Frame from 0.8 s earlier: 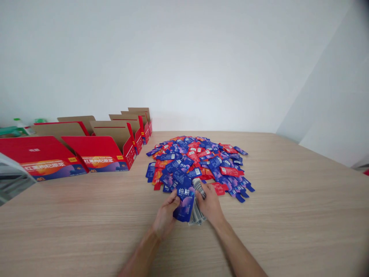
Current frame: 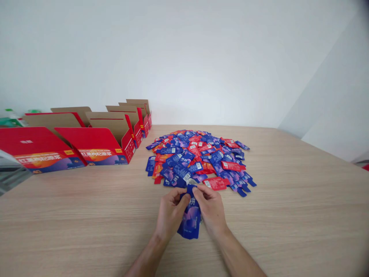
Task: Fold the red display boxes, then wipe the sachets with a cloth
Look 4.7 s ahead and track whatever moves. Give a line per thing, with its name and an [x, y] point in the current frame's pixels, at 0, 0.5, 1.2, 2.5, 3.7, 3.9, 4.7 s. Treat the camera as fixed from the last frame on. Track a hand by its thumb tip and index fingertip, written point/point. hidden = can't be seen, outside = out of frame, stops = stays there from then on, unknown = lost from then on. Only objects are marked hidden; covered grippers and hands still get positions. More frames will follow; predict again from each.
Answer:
striped grey cloth: [192, 184] [191, 185] [194, 206] [191, 210] [189, 205] [189, 208] [184, 218]
blue sachet: [190, 215] [187, 216] [180, 196] [180, 205] [178, 202] [169, 194] [144, 196]
left hand: [190, 195]/[189, 195] [186, 192]/[185, 194] [182, 196]/[182, 185] [182, 204]/[184, 185] [182, 198]/[180, 187] [174, 192]/[170, 183] [150, 199]/[154, 190]
right hand: [193, 188]/[190, 189] [190, 190]/[188, 194] [194, 188]/[191, 185] [190, 193]/[186, 183] [190, 190]/[191, 181] [189, 192]/[191, 180] [185, 199]/[182, 189]

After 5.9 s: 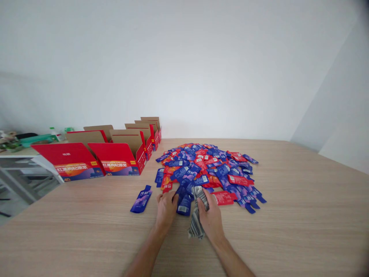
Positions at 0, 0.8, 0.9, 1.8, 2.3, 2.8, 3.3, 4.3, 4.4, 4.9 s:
striped grey cloth: [196, 214] [194, 215] [196, 213] [189, 222] [192, 224] [199, 217] [200, 218] [192, 222] stops
blue sachet: [184, 204] [184, 207] [183, 205] [182, 204] [184, 208] [188, 212] [178, 203] [145, 195] [138, 205] [141, 203]
left hand: [178, 195]/[180, 196] [185, 203]/[188, 195] [182, 200]/[184, 193] [182, 196]/[187, 196] [182, 197]/[186, 198] [189, 205]/[192, 205] [177, 194]/[179, 194] [142, 195]/[137, 191] [151, 196]/[149, 191] [184, 209]/[178, 197]
right hand: [201, 200]/[202, 190] [198, 200]/[197, 189] [200, 197]/[201, 188] [191, 207]/[186, 198] [194, 208]/[185, 200] [203, 198]/[200, 189] [202, 197]/[201, 190] [194, 203]/[193, 195] stops

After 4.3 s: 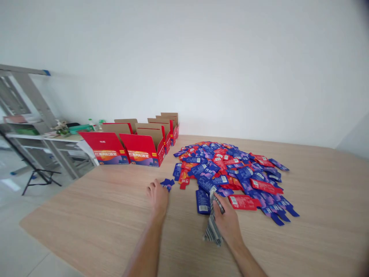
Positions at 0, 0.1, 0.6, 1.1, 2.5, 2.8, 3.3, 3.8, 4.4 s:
striped grey cloth: [212, 221] [212, 222] [212, 221] [215, 218] [217, 218] [213, 223] [213, 223] [198, 228] [181, 223]
blue sachet: [166, 186] [160, 194] [139, 200] stops
blue sachet: [203, 201] [203, 201] [201, 198] [202, 191] [206, 197] [205, 205] [196, 190] [177, 191] [155, 191]
left hand: [163, 187]/[159, 182] [172, 188]/[169, 184] [203, 207]/[197, 193] [204, 200]/[203, 188] [210, 200]/[206, 188] [208, 207]/[211, 195] [195, 195]/[195, 182] [178, 195]/[177, 188] [159, 194]/[154, 187]
right hand: [215, 202]/[213, 194] [215, 202]/[214, 194] [217, 201]/[215, 194] [219, 203]/[217, 193] [221, 199]/[219, 191] [215, 205]/[209, 195] [214, 204]/[208, 196] [196, 202]/[190, 195] [181, 200]/[175, 194]

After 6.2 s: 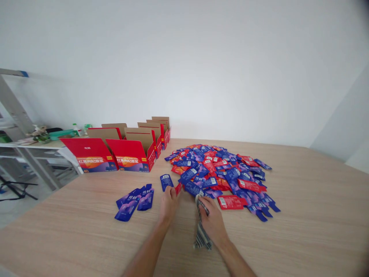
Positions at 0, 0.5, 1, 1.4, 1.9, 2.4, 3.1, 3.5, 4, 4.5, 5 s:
striped grey cloth: [201, 229] [195, 231] [197, 224] [202, 226] [202, 222] [204, 224] [199, 228] [195, 210] [197, 205] [200, 205] [188, 234]
red sachet: [177, 189] [186, 195] [189, 199] [189, 204] [191, 202] [194, 209] [182, 194] [179, 191] [179, 192] [180, 194] [169, 196]
left hand: [175, 189]/[176, 193] [183, 196]/[183, 198] [185, 199]/[185, 196] [187, 208]/[190, 192] [189, 198]/[189, 194] [192, 203]/[196, 198] [184, 195]/[182, 185] [184, 196]/[179, 184] [185, 197]/[180, 188] [184, 197]/[179, 186] [167, 196]/[166, 190]
right hand: [202, 205]/[197, 199] [196, 214]/[190, 203] [199, 207]/[193, 198] [203, 204]/[201, 195] [206, 203]/[204, 194] [207, 205]/[199, 195] [203, 208]/[198, 195] [200, 223]/[188, 203] [202, 223]/[191, 203] [205, 219]/[194, 200] [192, 213]/[186, 200]

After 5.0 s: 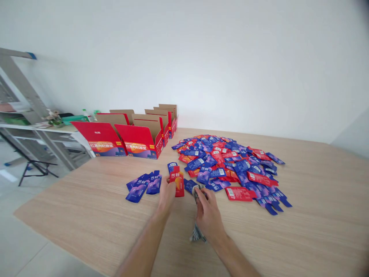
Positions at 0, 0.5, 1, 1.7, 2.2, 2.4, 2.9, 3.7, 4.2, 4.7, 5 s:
striped grey cloth: [197, 220] [192, 221] [198, 220] [202, 222] [204, 218] [205, 218] [208, 213] [209, 213] [205, 200] [215, 203] [213, 209]
red sachet: [177, 183] [156, 180] [154, 185] stops
blue sachet: [172, 168] [172, 168] [173, 169] [183, 187] [194, 193] [194, 195] [191, 182] [201, 183] [201, 180] [206, 194] [203, 191]
left hand: [176, 183]/[174, 177] [151, 187]/[152, 182] [178, 179]/[181, 172] [187, 182]/[184, 177] [192, 179]/[197, 179] [194, 182]/[198, 182] [190, 184]/[186, 183] [199, 196]/[197, 171] [199, 197]/[197, 173] [199, 205]/[207, 183] [199, 201]/[202, 179]
right hand: [201, 201]/[195, 188] [194, 201]/[190, 190] [200, 199]/[196, 189] [205, 199]/[199, 191] [206, 202]/[199, 191] [208, 201]/[199, 189] [213, 194]/[210, 185] [214, 194]/[211, 185] [210, 207]/[197, 191] [223, 200]/[212, 181] [221, 194]/[216, 181]

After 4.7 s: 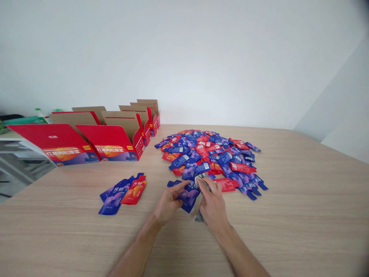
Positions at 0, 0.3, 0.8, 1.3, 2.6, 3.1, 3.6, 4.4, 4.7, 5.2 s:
striped grey cloth: [200, 202] [198, 208] [171, 224] [153, 234] [199, 216] [195, 221] [199, 213] [191, 225] [194, 221] [198, 218]
blue sachet: [190, 194] [187, 191] [152, 193] [115, 194] [116, 199] stops
blue sachet: [175, 185] [175, 185] [175, 185] [175, 185] [184, 194] [182, 188] [190, 192] [181, 199] [187, 192] [191, 195]
left hand: [184, 206]/[191, 181] [183, 202]/[186, 178] [153, 198]/[152, 183] [126, 194]/[123, 188] [185, 200]/[182, 187] [180, 185]/[185, 181] [188, 190]/[190, 181] [180, 185]/[180, 183] [183, 185]/[187, 184] [187, 189]/[191, 185]
right hand: [208, 196]/[196, 179] [206, 191]/[200, 178] [172, 199]/[164, 190] [153, 204]/[146, 197] [203, 193]/[197, 186] [195, 207]/[185, 197] [205, 199]/[193, 186] [191, 207]/[179, 196] [198, 203]/[186, 191] [202, 200]/[190, 188]

